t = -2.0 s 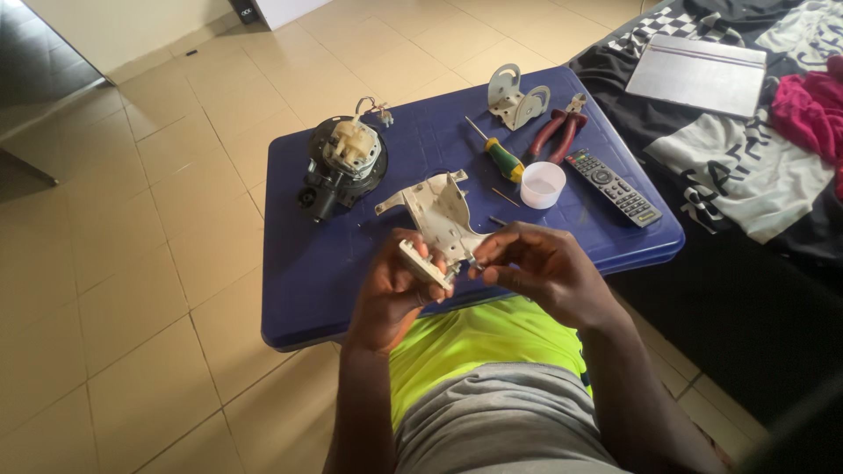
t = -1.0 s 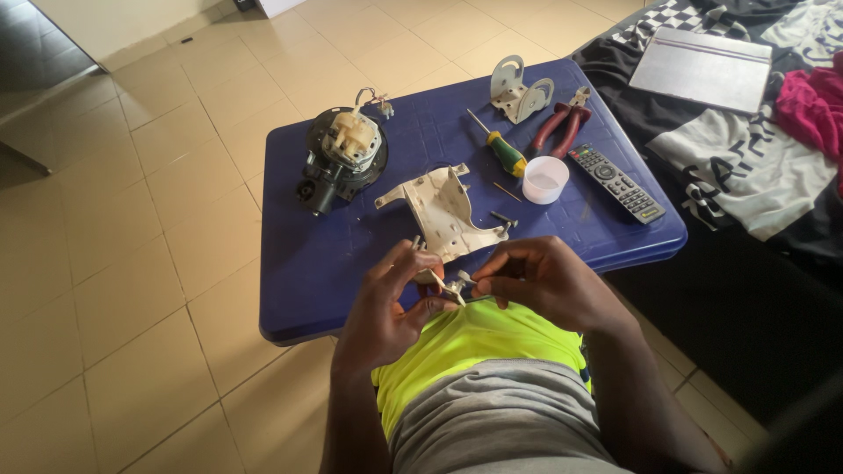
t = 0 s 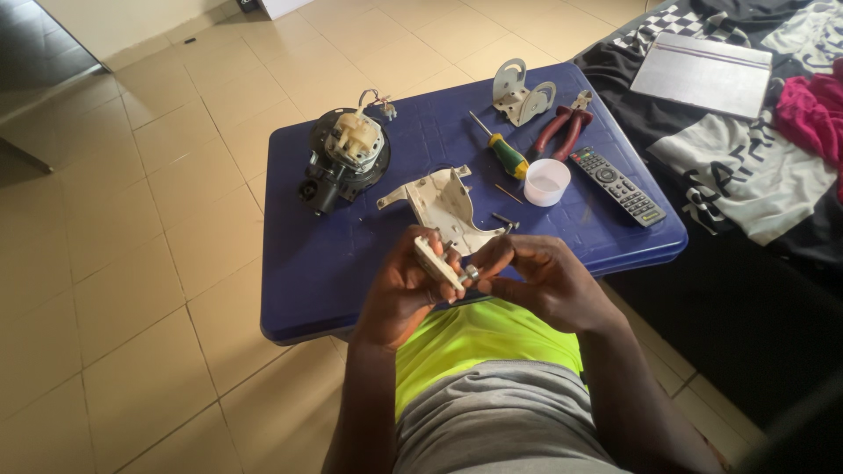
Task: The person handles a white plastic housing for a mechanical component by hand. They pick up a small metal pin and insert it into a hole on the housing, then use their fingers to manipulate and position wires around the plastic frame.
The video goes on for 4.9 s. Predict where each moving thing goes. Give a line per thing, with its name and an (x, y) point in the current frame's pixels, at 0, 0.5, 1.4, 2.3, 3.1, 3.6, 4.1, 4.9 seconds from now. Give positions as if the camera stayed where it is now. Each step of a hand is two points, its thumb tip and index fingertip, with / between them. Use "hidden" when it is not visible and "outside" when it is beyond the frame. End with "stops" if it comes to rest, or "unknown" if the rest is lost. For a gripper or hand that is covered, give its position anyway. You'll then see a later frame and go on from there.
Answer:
small white plate with bolts: (439, 263) (433, 265) (443, 268) (437, 273) (433, 266) (424, 254) (436, 277) (426, 269)
left hand: (455, 296)/(438, 250) (451, 289)/(430, 248) (459, 299)/(440, 251) (458, 294)/(442, 262) (451, 287)/(430, 249) (442, 282)/(426, 243) (451, 297)/(436, 260) (444, 299)/(422, 255)
right hand: (482, 291)/(479, 279) (490, 273)/(480, 263) (485, 289)/(482, 282) (489, 287)/(475, 279) (487, 285)/(476, 276) (488, 262)/(480, 247) (485, 282)/(473, 273) (487, 274)/(478, 259)

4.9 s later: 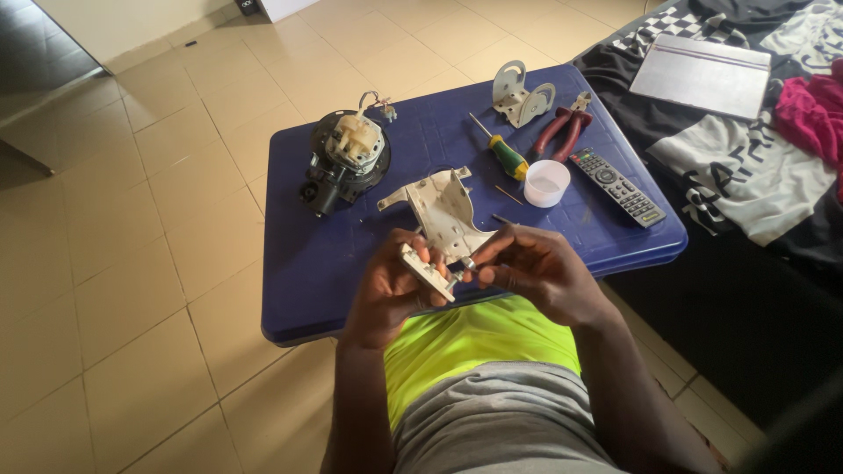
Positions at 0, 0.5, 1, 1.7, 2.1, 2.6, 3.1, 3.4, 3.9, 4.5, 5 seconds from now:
small white plate with bolts: (427, 273) (436, 281) (437, 275) (437, 276) (441, 284) (441, 265) (440, 277) (443, 288) (434, 274) (433, 290) (445, 302)
silver combination wrench: (472, 266) (467, 282) (473, 278) (474, 273) (473, 283) (477, 272) (474, 277) (472, 289) (473, 281) (475, 287) (473, 300)
left hand: (444, 303)/(423, 259) (452, 298)/(439, 264) (455, 298)/(431, 258) (453, 295)/(433, 261) (454, 301)/(441, 267) (459, 296)/(437, 252) (459, 298)/(439, 263) (455, 304)/(444, 269) (454, 304)/(432, 258) (449, 312)/(429, 277) (455, 322)/(443, 286)
right hand: (487, 278)/(479, 263) (481, 290)/(468, 278) (484, 287)/(478, 280) (487, 283)/(480, 273) (484, 292)/(476, 282) (487, 284)/(480, 273) (488, 285)/(477, 276) (485, 297)/(475, 287) (483, 290)/(480, 282) (493, 296)/(482, 286) (487, 311)/(477, 298)

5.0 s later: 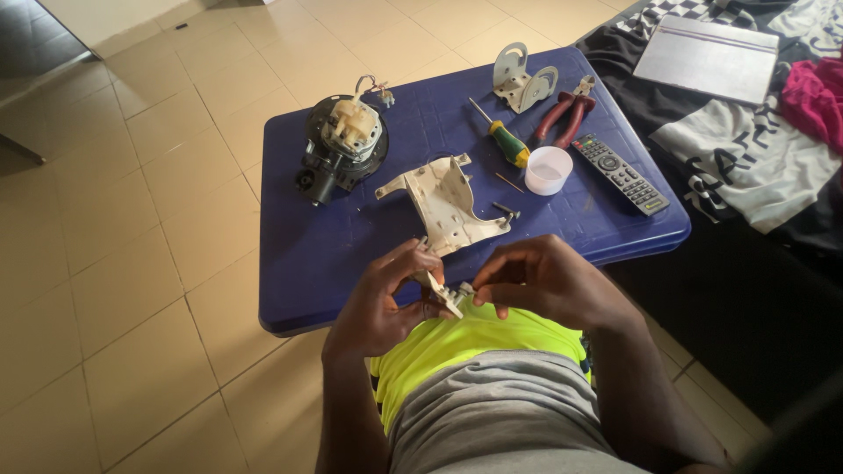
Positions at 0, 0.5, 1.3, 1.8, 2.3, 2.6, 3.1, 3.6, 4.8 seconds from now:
small white plate with bolts: (443, 294) (436, 268) (441, 288) (436, 253) (434, 267) (441, 280) (437, 254) (377, 237) (372, 246)
silver combination wrench: (472, 291) (470, 281) (467, 291) (493, 289) (473, 272) (468, 287) (475, 273) (540, 212) (530, 223)
left hand: (453, 313)/(441, 278) (453, 301)/(434, 254) (453, 308)/(442, 266) (449, 284)/(437, 242) (453, 292)/(432, 254) (450, 298)/(439, 266) (448, 286)/(438, 242) (394, 265)/(381, 225) (390, 276)/(377, 228)
right hand: (486, 302)/(475, 289) (482, 291)/(475, 280) (486, 293)/(476, 287) (485, 278)/(477, 265) (485, 275)/(477, 267) (481, 289)/(472, 279) (486, 281)/(478, 269) (523, 208)/(524, 195) (516, 209)/(511, 199)

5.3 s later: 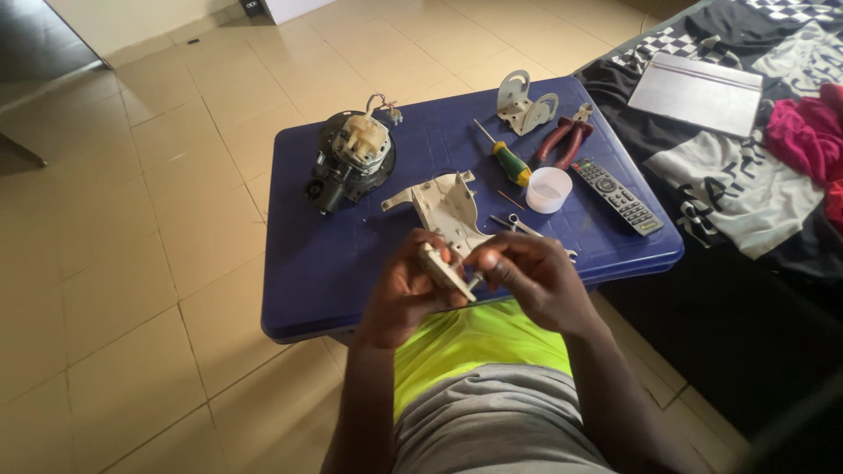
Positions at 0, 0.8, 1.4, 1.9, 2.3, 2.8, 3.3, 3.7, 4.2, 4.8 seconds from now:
right hand: (485, 260)/(473, 263) (486, 276)/(477, 271) (491, 274)/(479, 262) (495, 267)/(480, 255) (488, 279)/(476, 264) (490, 283)/(477, 269) (486, 281)/(474, 269) (500, 267)/(486, 256) (490, 283)/(477, 265) (486, 286)/(475, 275)

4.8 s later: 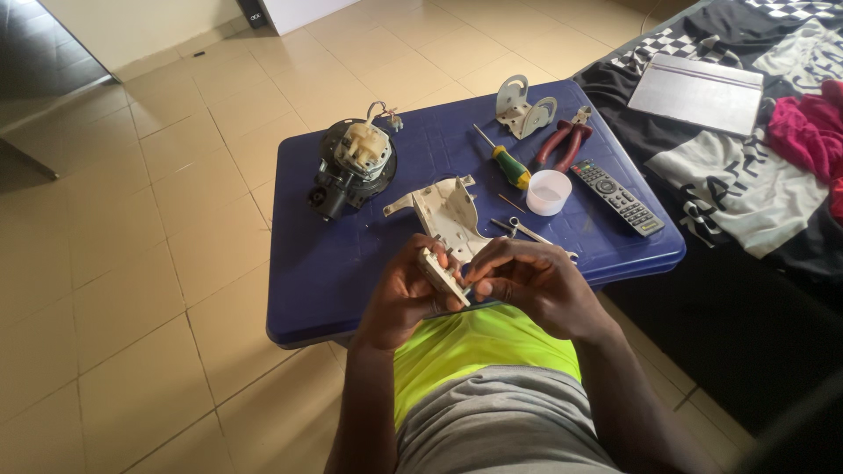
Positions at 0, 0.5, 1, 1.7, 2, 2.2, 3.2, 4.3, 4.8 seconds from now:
left hand: (460, 309)/(442, 262) (459, 306)/(440, 262) (458, 306)/(439, 261) (466, 306)/(446, 262) (475, 314)/(450, 272) (476, 311)/(451, 269) (474, 299)/(457, 255) stops
right hand: (483, 289)/(472, 279) (485, 285)/(474, 277) (485, 281)/(471, 271) (483, 280)/(475, 280) (494, 283)/(478, 281) (492, 279)/(482, 281) (504, 277)/(484, 263) (498, 276)/(479, 261) (496, 286)/(484, 273)

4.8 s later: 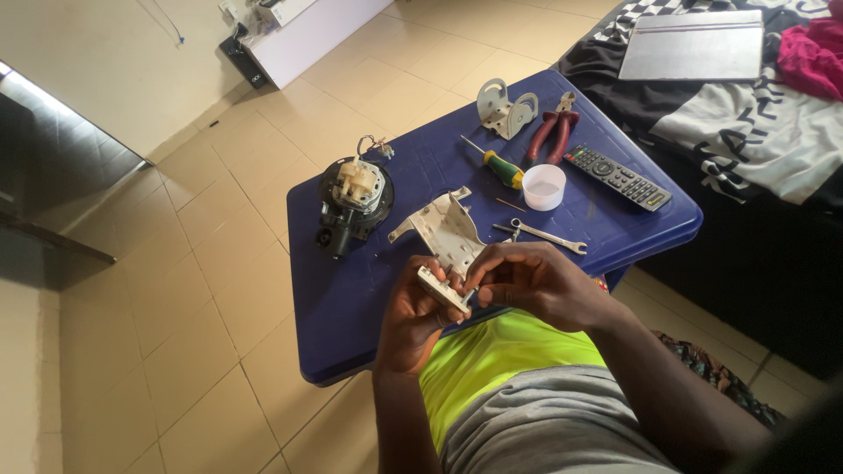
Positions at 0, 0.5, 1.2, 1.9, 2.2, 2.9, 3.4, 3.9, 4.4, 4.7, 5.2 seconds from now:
small white plate with bolts: (444, 290) (444, 290) (442, 289) (442, 290) (443, 290) (440, 290) (420, 286) (374, 298) (364, 298) (363, 290) (376, 276)
small metal nut: (473, 290) hidden hidden hidden hidden (473, 288) hidden hidden hidden (438, 151) (438, 151)
left hand: (463, 316)/(439, 276) (463, 315)/(442, 274) (462, 314)/(442, 273) (459, 314)/(442, 275) (460, 314)/(443, 275) (459, 312)/(440, 274) (438, 311)/(420, 275) (393, 323)/(373, 286) (389, 318)/(366, 285) (392, 306)/(363, 278) (404, 285)/(379, 261)
right hand: (484, 298)/(469, 288) (482, 295)/(475, 291) (477, 289)/(467, 286) (484, 294)/(477, 287) (481, 294)/(465, 288) (487, 292)/(473, 281) (541, 220)/(535, 204) (486, 217)/(483, 210) (451, 177)/(446, 179) (452, 178)/(440, 173) (409, 298)/(401, 281)

